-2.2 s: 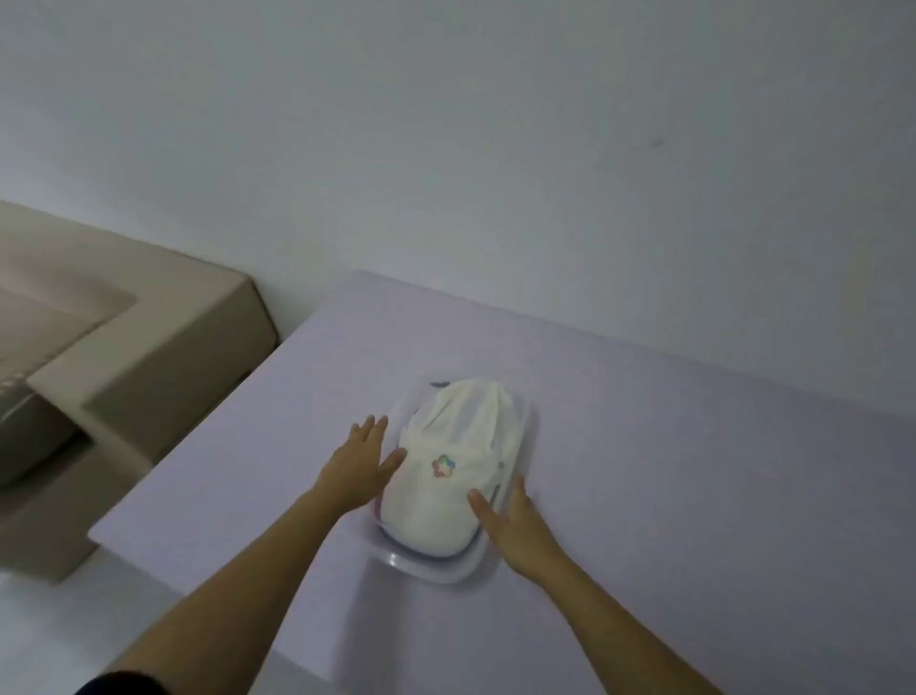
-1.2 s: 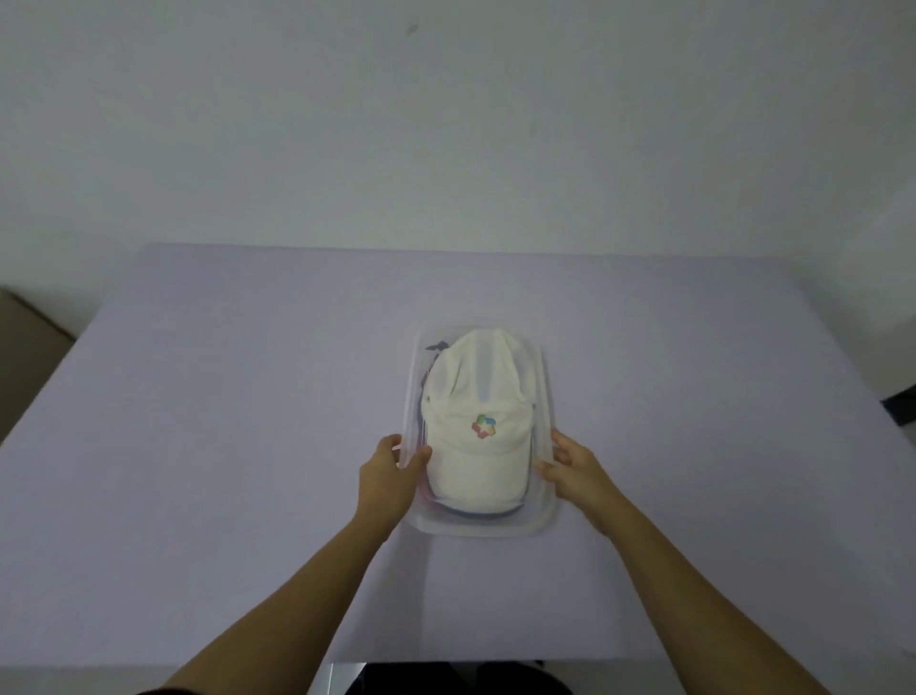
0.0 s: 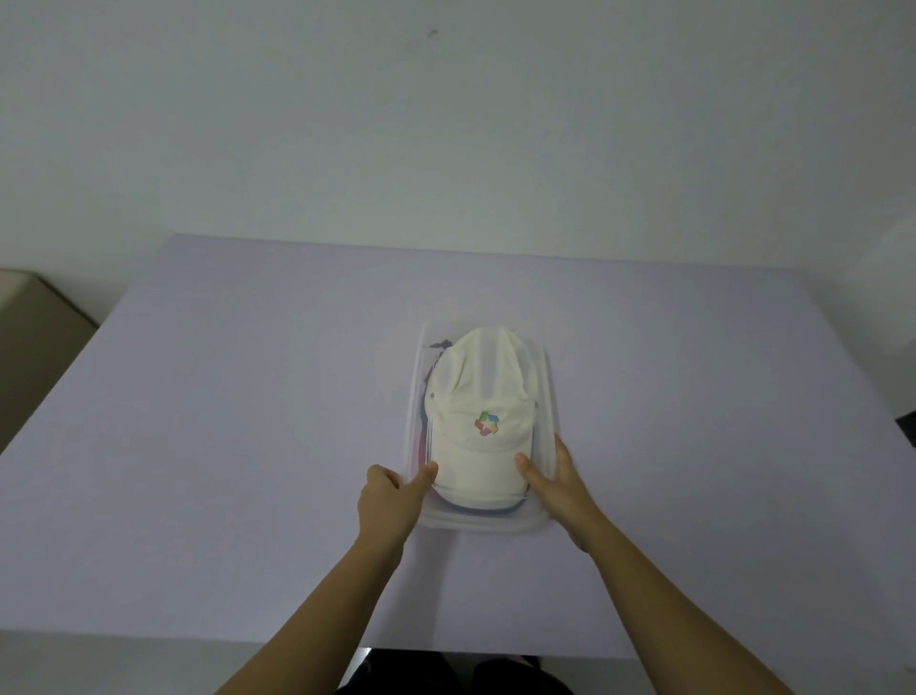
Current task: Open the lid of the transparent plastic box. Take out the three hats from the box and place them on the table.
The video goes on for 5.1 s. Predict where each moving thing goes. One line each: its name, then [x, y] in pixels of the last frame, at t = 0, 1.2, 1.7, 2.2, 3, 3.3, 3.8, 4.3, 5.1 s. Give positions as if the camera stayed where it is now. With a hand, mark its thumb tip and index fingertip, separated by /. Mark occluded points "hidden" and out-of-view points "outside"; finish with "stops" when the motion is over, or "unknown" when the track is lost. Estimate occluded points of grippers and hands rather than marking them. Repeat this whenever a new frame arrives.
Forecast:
transparent plastic lid: [482, 424] [354, 429] stops
white cap with colorful logo: [484, 417] [484, 417] [484, 417] [484, 417] [480, 406] [486, 397] [603, 322] [595, 351] [583, 330]
left hand: [431, 465]/[405, 482] [288, 475]/[291, 472] [329, 440]/[312, 422] [424, 422]/[406, 393] [420, 422]/[406, 391] [412, 423]/[401, 396] [417, 422]/[405, 405] stops
right hand: [514, 450]/[543, 427] [530, 492]/[553, 437] [508, 475]/[515, 410] [495, 511]/[473, 419] [501, 497]/[474, 414] [521, 477]/[499, 417] [619, 414]/[623, 355] [632, 411]/[598, 369] [494, 489]/[477, 429]

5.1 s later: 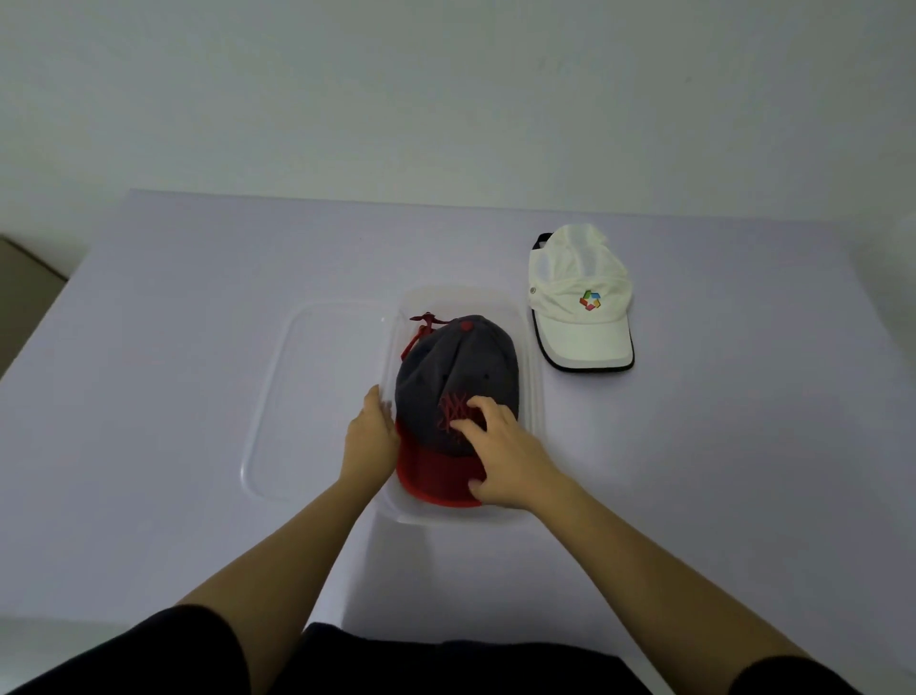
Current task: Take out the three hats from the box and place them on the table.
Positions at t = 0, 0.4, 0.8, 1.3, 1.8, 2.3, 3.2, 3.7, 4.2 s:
dark gray cap with maroon brim: [457, 408] [462, 401] [466, 369] [594, 329] [646, 461] [621, 438] [630, 440] stops
red cap with black patch: hidden hidden [462, 436] [462, 436] [462, 436] [462, 436] [462, 405] [463, 387] [484, 339]
left hand: [387, 404]/[375, 388] [391, 405]/[379, 388] [384, 367]/[379, 363] [531, 283]/[548, 279] [593, 433]/[588, 429] [595, 451]/[558, 416] [449, 444]/[424, 422] [432, 438]/[438, 420] [422, 349]/[451, 348]
right hand: [475, 479]/[458, 413] [482, 486]/[456, 402] [502, 439]/[480, 375] [606, 475]/[617, 378] [697, 492]/[719, 443] [648, 469]/[680, 432] [463, 445]/[501, 428] [484, 438]/[533, 418] [559, 418]/[556, 388]

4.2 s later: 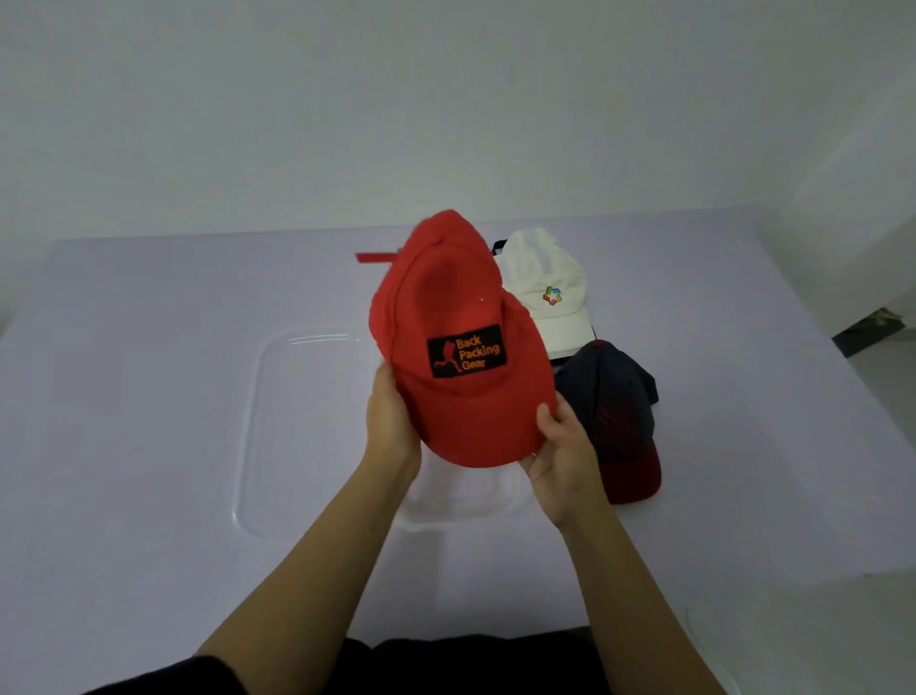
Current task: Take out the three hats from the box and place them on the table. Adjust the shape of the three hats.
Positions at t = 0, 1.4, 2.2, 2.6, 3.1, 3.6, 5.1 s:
dark gray cap with maroon brim: [613, 418] [613, 418] [613, 418] [603, 392] [664, 352] [667, 350] [696, 317]
red cap with black patch: [461, 341] [771, 374] stops
left hand: [404, 359]/[432, 353] [697, 420]/[681, 395] [616, 486]/[624, 424] [641, 447]/[634, 387] [700, 400]/[680, 353] [672, 406]/[690, 351] [686, 372]/[657, 324]
right hand: [541, 403]/[533, 377] [758, 406]/[779, 399] [647, 478]/[649, 412] [653, 440]/[655, 383] [681, 381]/[683, 344] [705, 381]/[687, 346] [753, 395]/[775, 319]

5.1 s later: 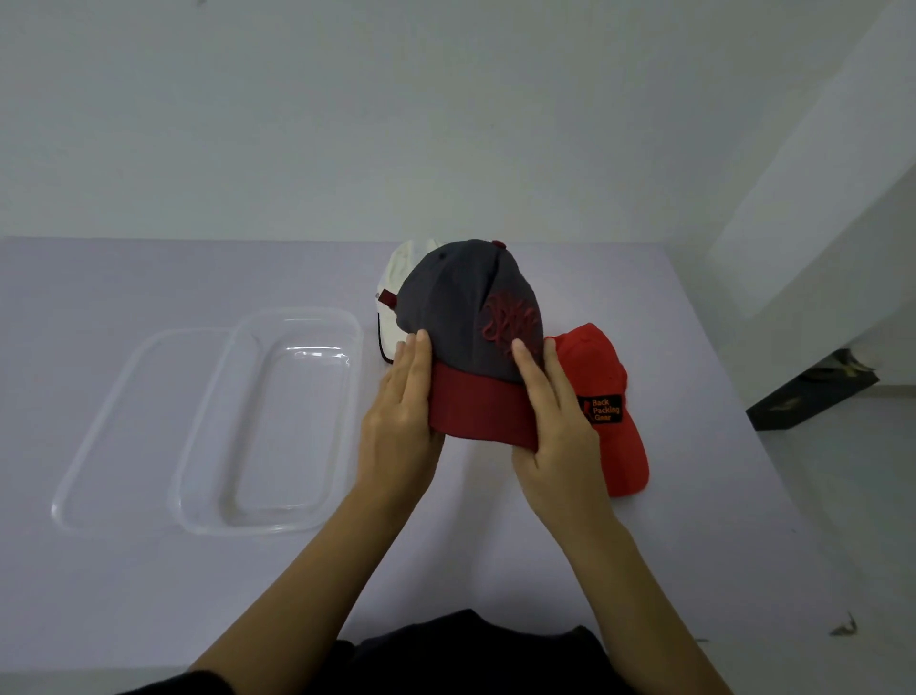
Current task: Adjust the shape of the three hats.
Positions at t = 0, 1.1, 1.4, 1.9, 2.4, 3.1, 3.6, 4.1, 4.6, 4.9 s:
dark gray cap with maroon brim: [477, 337] [443, 377] [438, 387] [473, 390] [472, 403] [458, 441] [462, 448] [458, 467] stops
left hand: [439, 390]/[419, 339] [386, 336]/[418, 356] [392, 341]/[414, 354] [390, 341]/[408, 332] [388, 331]/[393, 325] [415, 391]/[421, 414] [401, 354]/[432, 369] [419, 370]/[432, 394] [403, 394]/[398, 414] [409, 402]/[406, 425]
right hand: [512, 420]/[518, 341] [482, 458]/[430, 403] [504, 428]/[523, 362] [553, 344]/[504, 345] [574, 350]/[560, 328] [529, 401]/[506, 388] [519, 409]/[512, 403] [500, 425]/[487, 397] [478, 408]/[475, 411] [487, 405]/[481, 416]

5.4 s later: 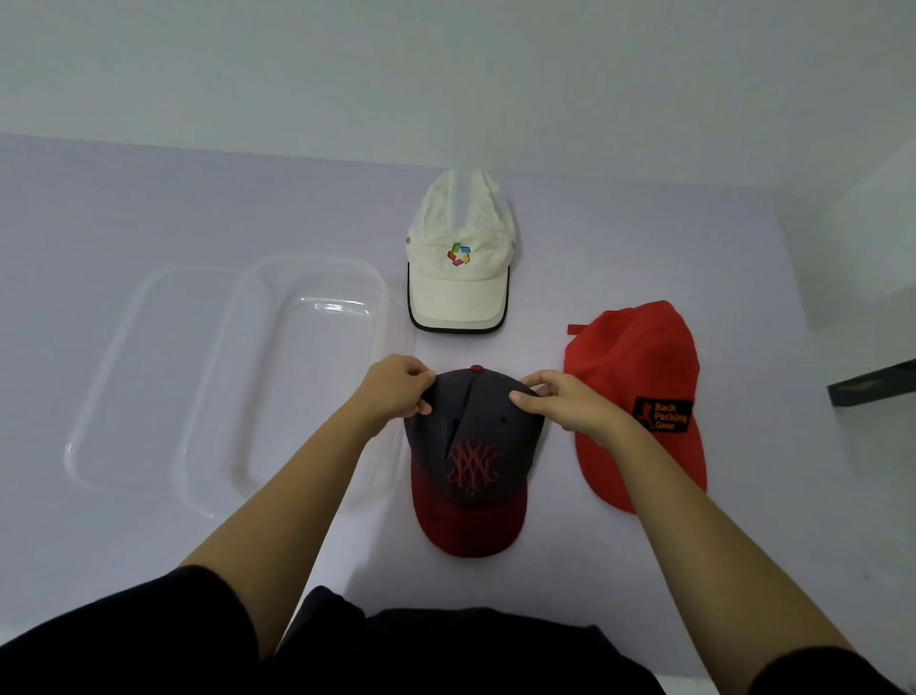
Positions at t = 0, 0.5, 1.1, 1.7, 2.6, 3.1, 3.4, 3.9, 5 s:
red cap with black patch: [640, 403] [640, 403] [640, 403] [658, 421] [684, 395] [685, 392] [684, 389] [677, 366] [645, 500]
left hand: [428, 370]/[435, 380] [404, 391]/[405, 394] [557, 460]/[564, 457] [614, 467]/[606, 463] [628, 395]/[668, 416] [606, 362]/[626, 379] [651, 375]/[684, 404] [618, 359]/[644, 385] [716, 422]/[704, 406]
right hand: [509, 391]/[513, 386] [544, 408]/[542, 400] [693, 466]/[720, 444] [677, 497]/[669, 471] [750, 415]/[702, 428] [774, 413]/[715, 420] [728, 398]/[675, 413] [759, 382]/[692, 387] [779, 463]/[740, 413]

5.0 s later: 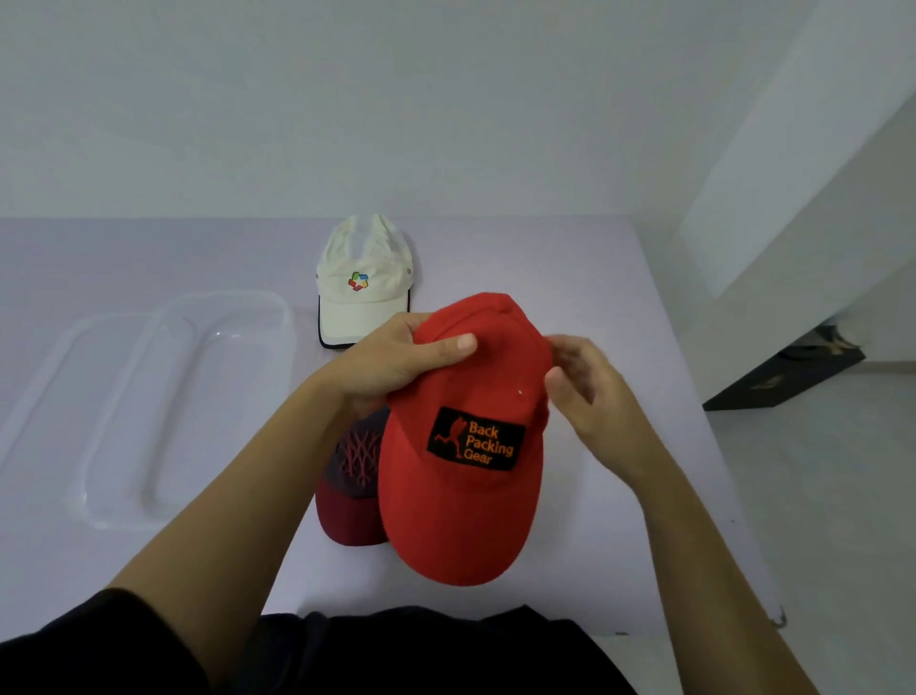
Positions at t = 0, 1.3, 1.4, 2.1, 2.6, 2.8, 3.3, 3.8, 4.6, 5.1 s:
red cap with black patch: [468, 433] [515, 467] [517, 460] [514, 454] [526, 457] [527, 457] [526, 464] [512, 479] [521, 444] [520, 444]
left hand: [483, 344]/[492, 343] [508, 389]/[509, 399] [514, 384]/[515, 396] [502, 365]/[492, 382] [491, 361]/[479, 389] [519, 382]/[512, 398] [518, 375]/[531, 393] [512, 385]/[523, 406] [493, 358]/[495, 372] [462, 370]/[471, 368]
right hand: [534, 370]/[532, 350] [532, 402]/[524, 403] [530, 397]/[526, 398] [538, 369]/[549, 397] [571, 381]/[586, 406] [568, 374]/[579, 404] [555, 457]/[531, 404] [556, 418]/[546, 416] [573, 375]/[583, 401] [518, 456]/[583, 428]

